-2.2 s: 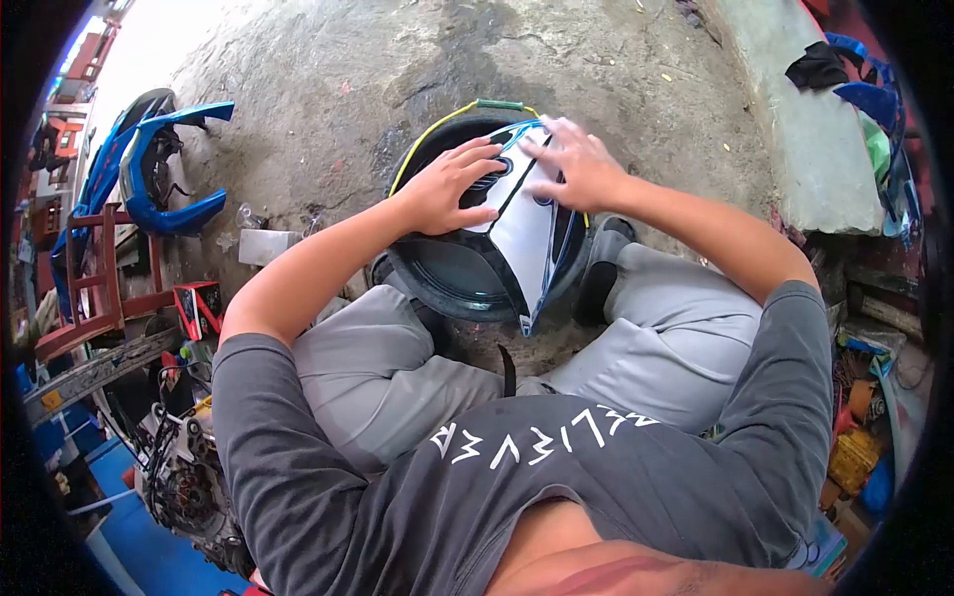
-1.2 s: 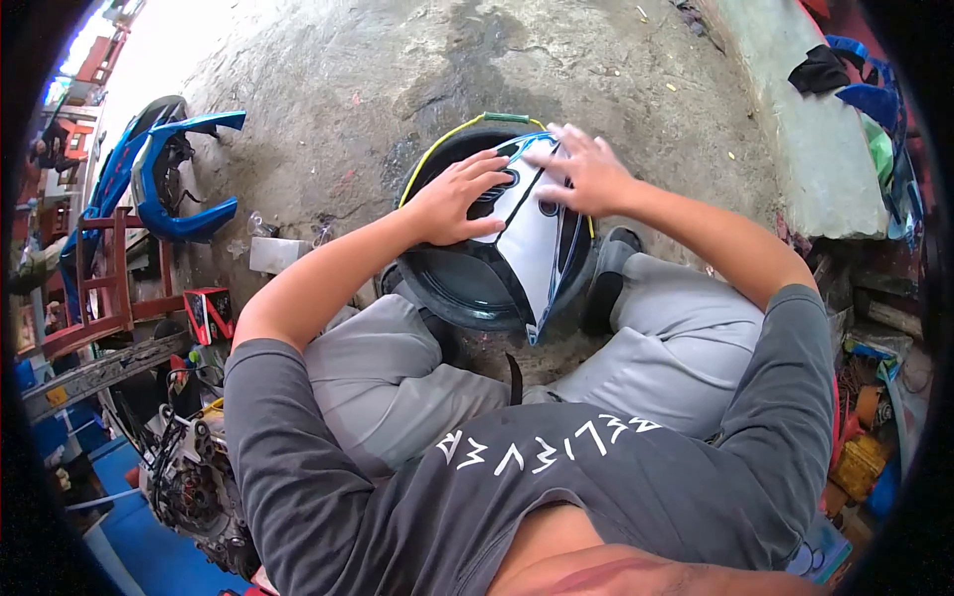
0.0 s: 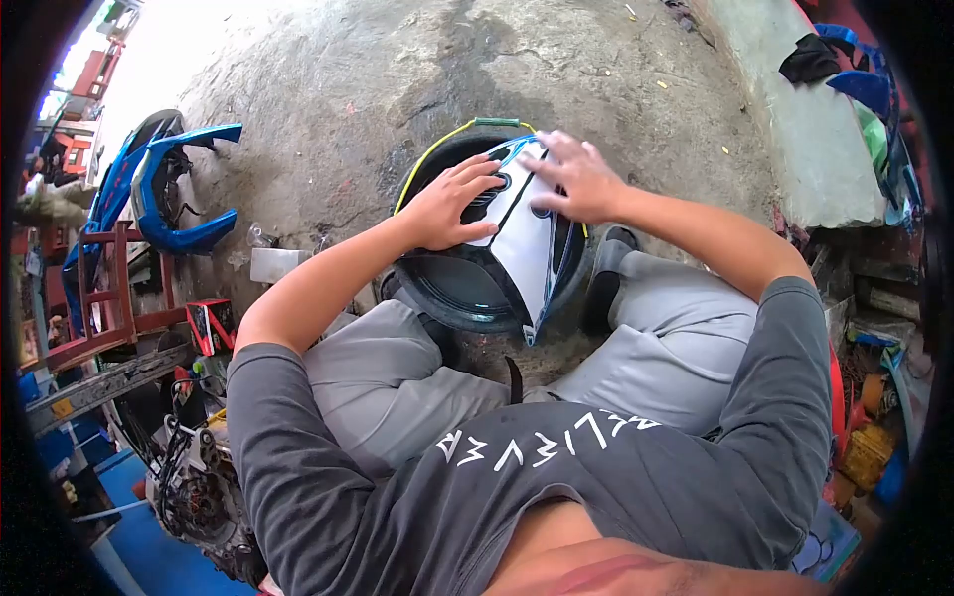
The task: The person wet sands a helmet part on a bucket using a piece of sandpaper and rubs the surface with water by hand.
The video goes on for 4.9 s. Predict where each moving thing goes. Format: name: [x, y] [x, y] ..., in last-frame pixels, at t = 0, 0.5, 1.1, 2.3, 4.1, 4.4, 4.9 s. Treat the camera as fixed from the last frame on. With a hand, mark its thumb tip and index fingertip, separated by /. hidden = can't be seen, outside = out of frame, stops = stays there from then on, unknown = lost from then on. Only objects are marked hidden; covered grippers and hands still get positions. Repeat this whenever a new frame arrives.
right hand: [534, 202]/[524, 158] [528, 213]/[514, 170] [548, 182]/[543, 140] [537, 177]/[533, 147] [533, 188]/[523, 151] [527, 200]/[519, 159] [537, 182]/[529, 142]

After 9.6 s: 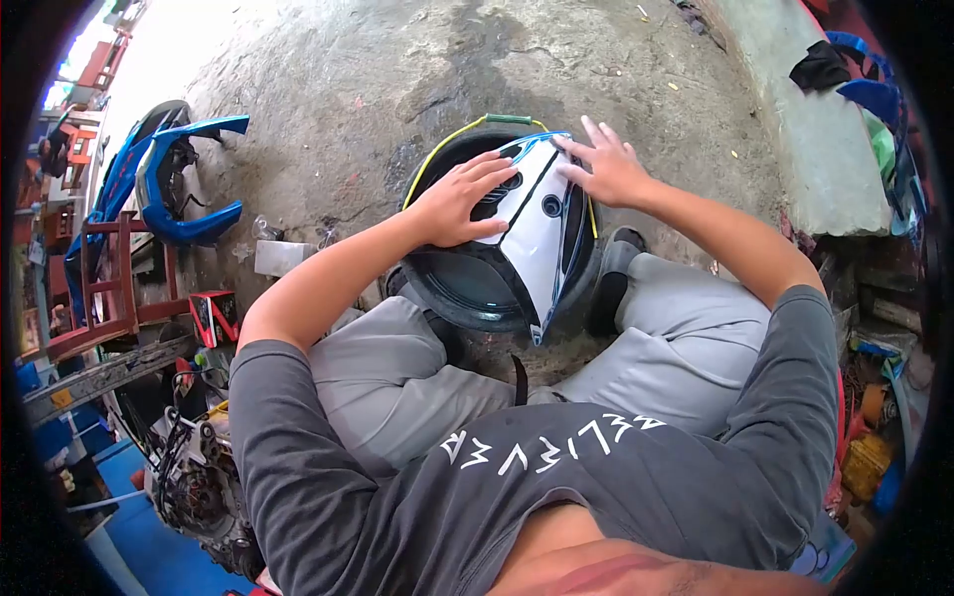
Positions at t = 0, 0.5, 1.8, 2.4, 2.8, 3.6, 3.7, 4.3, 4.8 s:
right hand: [554, 178]/[551, 142] [554, 174]/[555, 136] [541, 185]/[540, 148] [534, 202]/[524, 158] [540, 196]/[532, 154] [557, 205]/[552, 163] [555, 205]/[549, 165] [561, 187]/[556, 144] [555, 211]/[548, 159]

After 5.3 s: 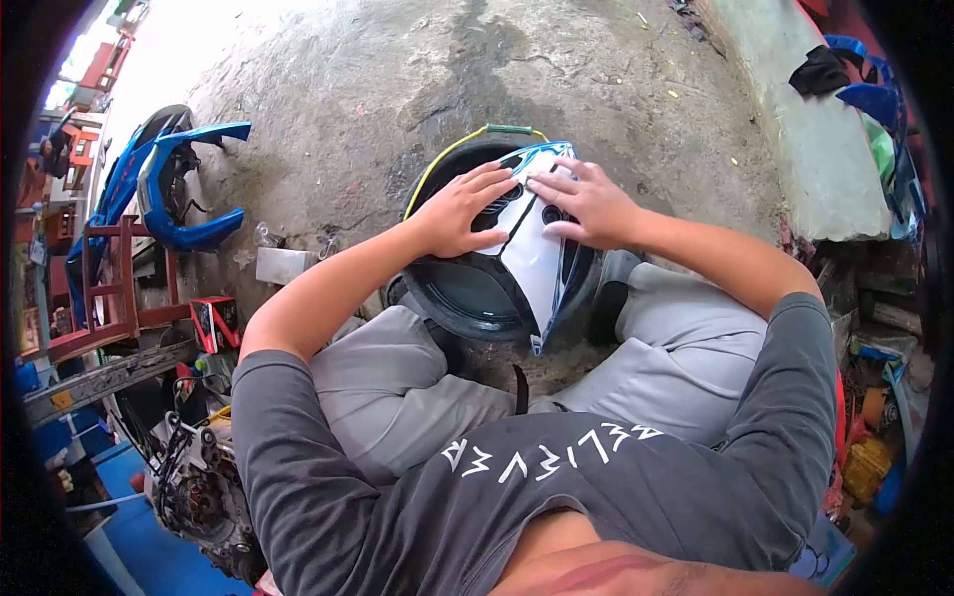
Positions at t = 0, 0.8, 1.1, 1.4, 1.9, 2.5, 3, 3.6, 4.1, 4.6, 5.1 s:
right hand: [549, 230]/[537, 178] [542, 228]/[535, 173] [535, 231]/[533, 176] [547, 222]/[546, 166] [538, 242]/[532, 183] [545, 205]/[554, 156] [541, 234]/[539, 174] [537, 227]/[535, 175] [546, 212]/[544, 163] [549, 214]/[545, 167] [542, 233]/[533, 185]

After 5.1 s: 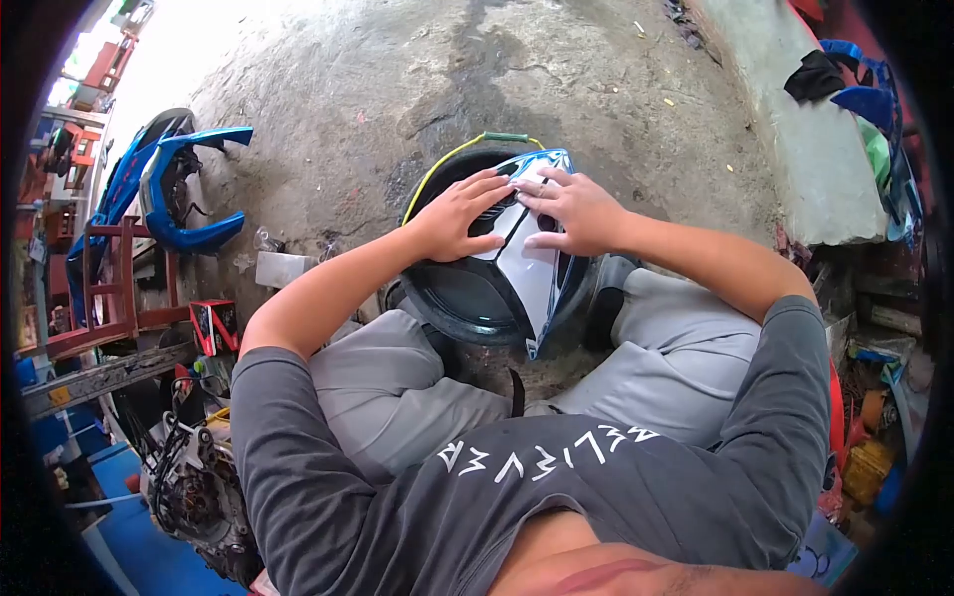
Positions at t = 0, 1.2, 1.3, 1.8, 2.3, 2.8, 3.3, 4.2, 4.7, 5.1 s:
right hand: [537, 238]/[528, 192] [543, 231]/[534, 181] [541, 240]/[526, 192] [544, 236]/[527, 190] [551, 210]/[544, 165] [543, 233]/[533, 182] [543, 243]/[526, 195] [542, 240]/[525, 194] [548, 216]/[540, 174] [547, 219]/[538, 178]

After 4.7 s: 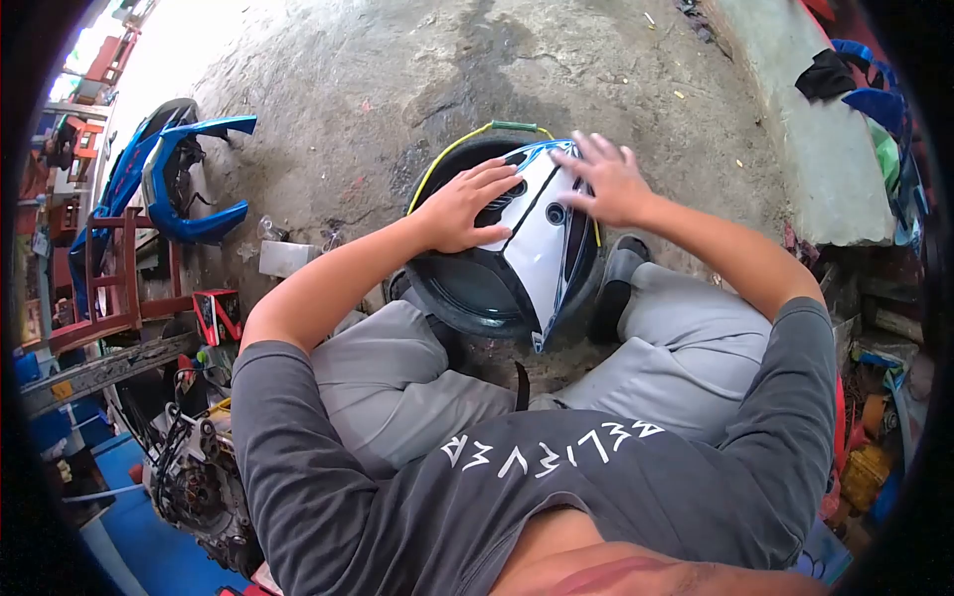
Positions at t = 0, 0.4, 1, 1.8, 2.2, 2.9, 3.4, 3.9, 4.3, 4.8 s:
right hand: [557, 207]/[549, 165] [556, 210]/[547, 168] [554, 217]/[546, 168] [566, 187]/[567, 144] [554, 203]/[549, 156] [547, 224]/[531, 184] [554, 207]/[542, 166] [560, 203]/[551, 159] [558, 200]/[555, 155] [546, 228]/[536, 177]

